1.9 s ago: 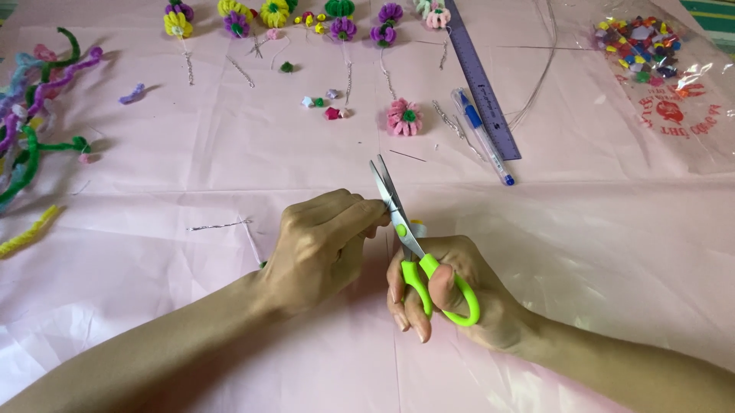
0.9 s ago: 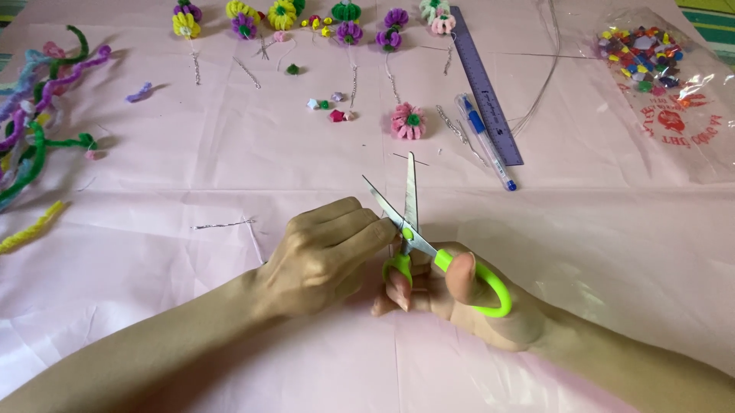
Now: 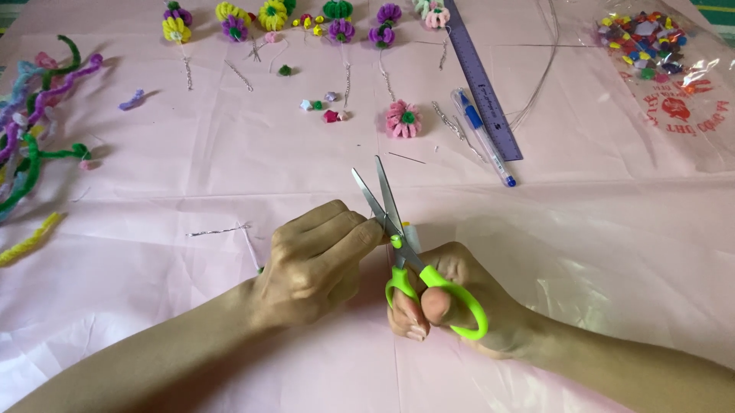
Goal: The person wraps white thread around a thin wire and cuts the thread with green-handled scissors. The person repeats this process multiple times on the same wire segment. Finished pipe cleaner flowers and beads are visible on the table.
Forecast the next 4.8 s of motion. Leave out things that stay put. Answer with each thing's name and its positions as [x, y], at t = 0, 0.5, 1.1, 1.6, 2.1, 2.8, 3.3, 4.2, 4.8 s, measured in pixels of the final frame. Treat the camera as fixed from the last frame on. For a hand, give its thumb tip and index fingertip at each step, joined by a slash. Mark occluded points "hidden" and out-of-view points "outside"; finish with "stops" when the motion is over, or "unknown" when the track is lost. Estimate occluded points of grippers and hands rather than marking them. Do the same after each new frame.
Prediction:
thin silver wire: [385, 221] [391, 236] [383, 218] [395, 231] [393, 226] [393, 230] [392, 239] [391, 235] [400, 235]
left hand: [343, 227]/[383, 241] [385, 256]/[382, 263] [340, 229]/[382, 238] [391, 253]/[384, 258] [340, 230]/[387, 241] [347, 236]/[385, 249] [373, 242]/[384, 251] [348, 228]/[378, 242] [387, 248]/[383, 261]
right hand: [433, 307]/[422, 320] [402, 292]/[415, 321] [401, 299]/[434, 321] [452, 278]/[414, 321] [444, 306]/[414, 326] [456, 295]/[426, 329] [481, 289]/[382, 305] [440, 324]/[413, 333] [481, 287]/[420, 323]

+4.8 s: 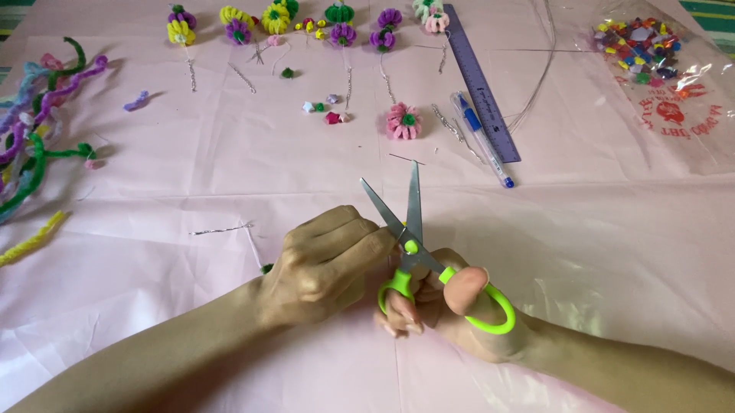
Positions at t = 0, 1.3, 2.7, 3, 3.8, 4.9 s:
green-handled scissors: [415, 252] [394, 241] [406, 244] [401, 243] [408, 264] [408, 233]
thin silver wire: [401, 232] [380, 217] [391, 226] [388, 224] [393, 244] [400, 211]
left hand: [388, 244]/[384, 257] [344, 213]/[375, 229] [345, 230]/[387, 244] [348, 227]/[386, 240] [344, 242]/[386, 257] [341, 212]/[382, 224]
right hand: [479, 280]/[420, 318] [429, 291]/[410, 311] [468, 281]/[422, 317] [453, 286]/[424, 316] [486, 309]/[414, 328] [437, 279]/[403, 298]

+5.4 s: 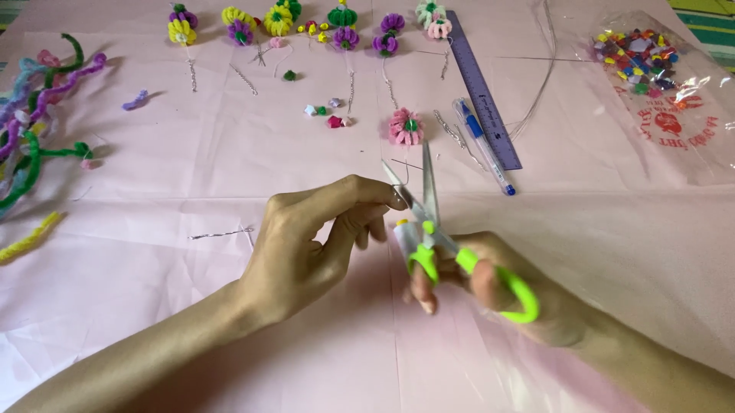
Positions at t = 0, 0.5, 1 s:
green-handled scissors: [434, 234] [507, 242] [497, 253]
thin silver wire: [403, 187] [408, 202] [415, 208]
left hand: [351, 204]/[396, 202] [351, 217]/[407, 234] [367, 228]/[410, 247]
right hand: [492, 272]/[423, 299] [526, 292]/[557, 285] [539, 268]/[503, 263]

